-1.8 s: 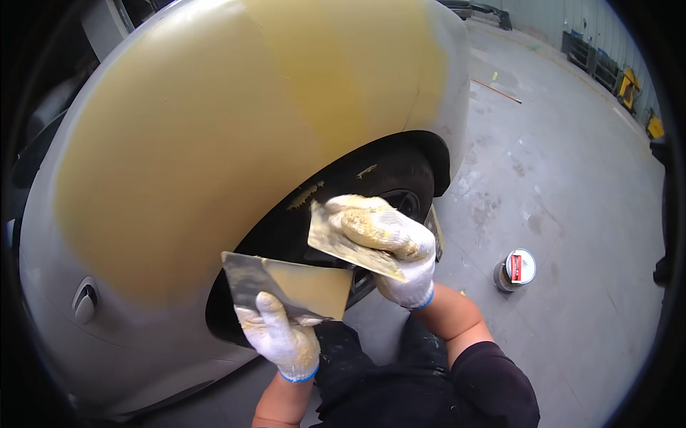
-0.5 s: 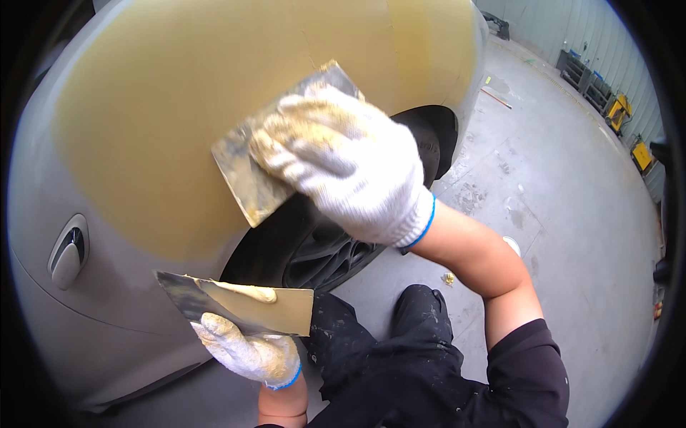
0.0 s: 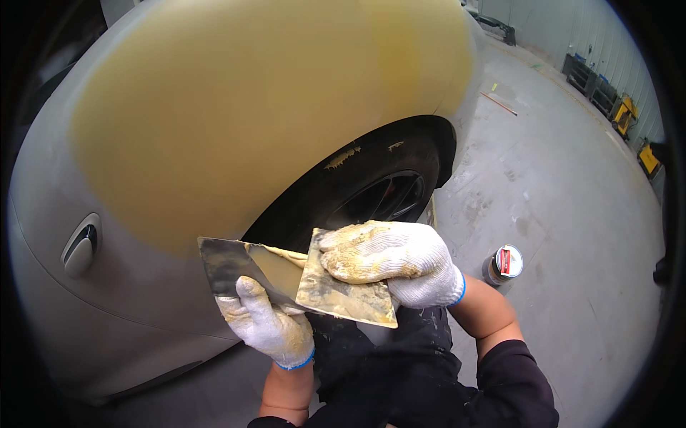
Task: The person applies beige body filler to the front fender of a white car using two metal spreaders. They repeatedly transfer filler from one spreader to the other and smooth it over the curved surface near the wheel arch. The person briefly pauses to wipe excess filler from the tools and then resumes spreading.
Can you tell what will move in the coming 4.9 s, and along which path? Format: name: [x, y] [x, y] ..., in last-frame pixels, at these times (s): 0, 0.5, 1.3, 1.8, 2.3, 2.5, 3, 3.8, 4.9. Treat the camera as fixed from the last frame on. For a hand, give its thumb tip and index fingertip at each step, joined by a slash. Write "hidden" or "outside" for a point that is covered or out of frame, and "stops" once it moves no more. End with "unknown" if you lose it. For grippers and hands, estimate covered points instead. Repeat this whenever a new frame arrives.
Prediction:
wide metal spreader: [255, 273] [269, 294] [242, 297] [256, 276] [267, 279] [264, 282] [309, 246] [229, 253] [269, 255]
filler-smeared metal spreader: [348, 280] outside [344, 208] outside outside [298, 98] [385, 221] outside [361, 176]
left hand: [244, 282]/[228, 257] [241, 308]/[242, 274] [242, 299]/[207, 277] [231, 287]/[205, 259] [232, 286]/[241, 258] [232, 290]/[234, 261] [271, 259]/[264, 229] [193, 268]/[185, 241] [239, 260]/[242, 238]
right hand: [366, 268]/[344, 263] outside [346, 227]/[323, 210] [392, 9]/outside outside [321, 120]/[291, 101] [376, 231]/[363, 210] outside [367, 193]/[351, 172]

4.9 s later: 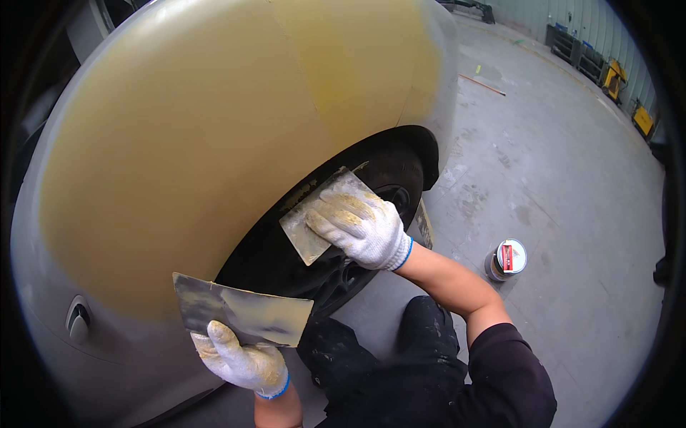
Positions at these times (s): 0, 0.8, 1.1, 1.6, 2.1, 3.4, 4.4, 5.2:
wide metal spreader: [242, 312] [277, 316] [282, 308] [265, 286] [263, 294] [283, 282] [283, 286] [293, 274]
filler-smeared metal spreader: [327, 214] outside [287, 84] [340, 186] [355, 219] [343, 230] [219, 75] [347, 257]
left hand: [212, 324]/[214, 297] [237, 315]/[242, 286] [254, 310]/[247, 276] [245, 298]/[247, 276] [252, 299]/[257, 274] [268, 291]/[269, 269] [262, 293]/[279, 275] [279, 279]/[275, 261]
right hand: [338, 230]/[313, 214] outside [310, 81]/[285, 75] [337, 207]/[323, 197] [380, 201]/[355, 188] [351, 234]/[336, 221] [262, 65]/[237, 67] [361, 257]/[342, 247]

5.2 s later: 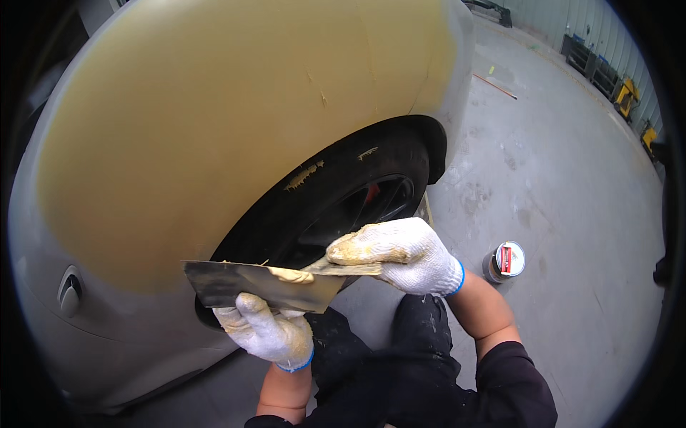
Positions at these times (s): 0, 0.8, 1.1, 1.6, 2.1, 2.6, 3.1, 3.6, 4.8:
wide metal spreader: [263, 287] [267, 286] [261, 283] [280, 248] [193, 264] [281, 248] [289, 251] [297, 251] [290, 249]
filler-smeared metal spreader: [341, 267] outside [322, 134] [368, 230] [379, 25] outside [354, 114] [449, 8] [365, 118]
left hand: [240, 294]/[239, 264] [235, 293]/[251, 267] [228, 293]/[252, 268] [260, 257]/[249, 229] [173, 285]/[167, 258] [255, 261]/[245, 233] [268, 260]/[257, 234] [274, 261]/[261, 233] [270, 252]/[257, 226]
right hand: [361, 268]/[336, 254] outside [337, 157]/[308, 137] [397, 232]/[377, 210] [406, 38]/[382, 17] outside [367, 131]/[346, 116] [451, 33]/[451, 14] [369, 139]/[352, 118]

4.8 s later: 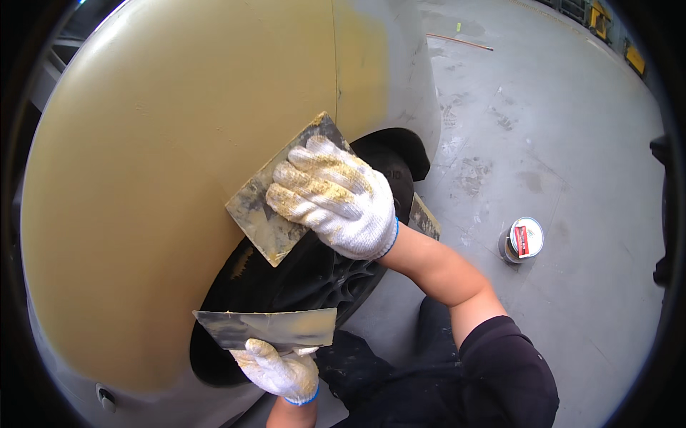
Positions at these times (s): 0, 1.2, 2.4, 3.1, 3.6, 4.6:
wide metal spreader: [269, 328] [279, 356] [287, 342] [307, 343] [291, 348] [292, 361]
filler-smeared metal spreader: [293, 188] [122, 30] [371, 314] [118, 30] [303, 215] [94, 45]
left hand: [247, 343]/[238, 311] [259, 375]/[252, 340] [268, 358]/[257, 330] [285, 363]/[283, 330] [262, 367]/[269, 335] [272, 380]/[267, 341]
right hand: [307, 206]/[276, 199] [133, 3]/[119, 20] [379, 314]/[349, 312] outside/[140, 4] [325, 230]/[293, 223] [120, 8]/[104, 31]

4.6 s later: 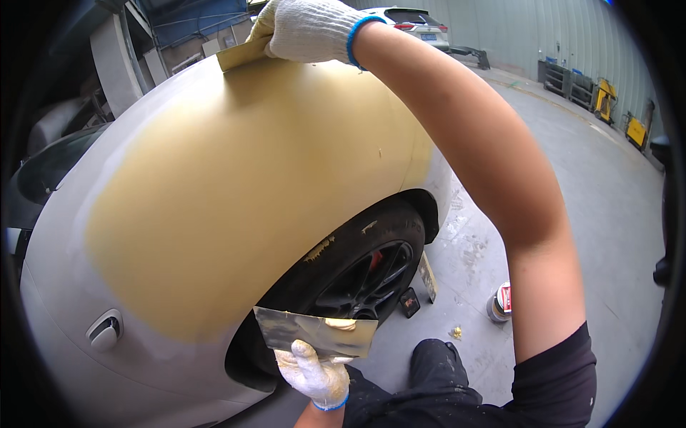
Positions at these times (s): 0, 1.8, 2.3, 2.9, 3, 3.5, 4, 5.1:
wide metal spreader: [315, 333] [316, 331] [313, 330] [316, 299] [307, 292] [254, 283] [309, 295] [321, 309]
filler-smeared metal spreader: [247, 53] [349, 50] [324, 132] [381, 252] [375, 282] [376, 173] [339, 84] [394, 148]
left hand: [298, 342]/[294, 318] [298, 336]/[294, 319] [289, 336]/[289, 319] [293, 304]/[285, 286] [292, 297]/[282, 278] [241, 296]/[222, 273] [295, 303]/[289, 283] [308, 317]/[294, 297]
right hand: [280, 44]/[254, 48] [374, 67]/[358, 58] [353, 127]/[331, 119] [375, 275]/[364, 257] [382, 281]/[368, 265] [394, 167]/[376, 159] [358, 85]/[339, 78] [405, 166]/[389, 150]

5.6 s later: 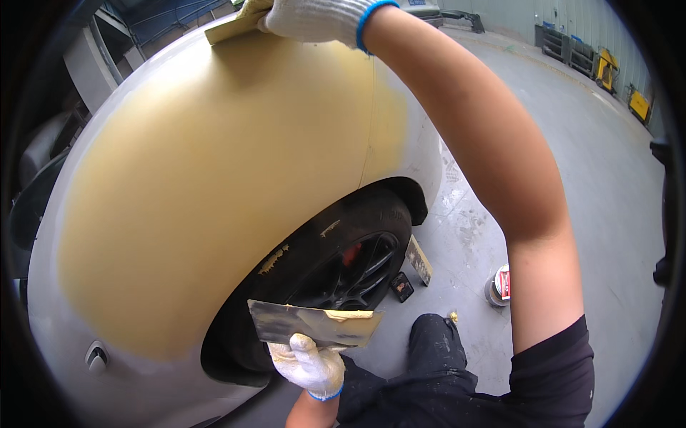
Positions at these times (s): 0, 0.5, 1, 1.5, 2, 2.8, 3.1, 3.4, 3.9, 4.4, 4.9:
wide metal spreader: [314, 325] [295, 325] [298, 288] [269, 301] [302, 295] [304, 286] [305, 313] [315, 317] [293, 309] [288, 301] [305, 302]
filler-smeared metal spreader: [238, 27] [333, 234] [387, 249] [352, 16] [321, 79] [366, 273] [394, 154] [277, 7] [313, 188] [367, 287] [290, 12]
left hand: [295, 339]/[284, 311] [271, 339]/[267, 310] [283, 301]/[272, 281] [246, 315]/[236, 287] [282, 301]/[280, 279] [285, 294]/[280, 278] [288, 322]/[275, 299] [297, 331]/[278, 303] [272, 315]/[275, 294] [271, 308]/[268, 290] [281, 309]/[283, 290]
right hand: [268, 17]/[251, 27] [334, 247]/[313, 234] [398, 256]/[377, 247] [375, 30]/[355, 16] [346, 81]/[327, 70] [367, 273]/[357, 258] [405, 167]/[385, 148] [305, 2]/[283, 3] [327, 196]/[309, 186] [373, 279]/[358, 268] [316, 10]/[291, 14]

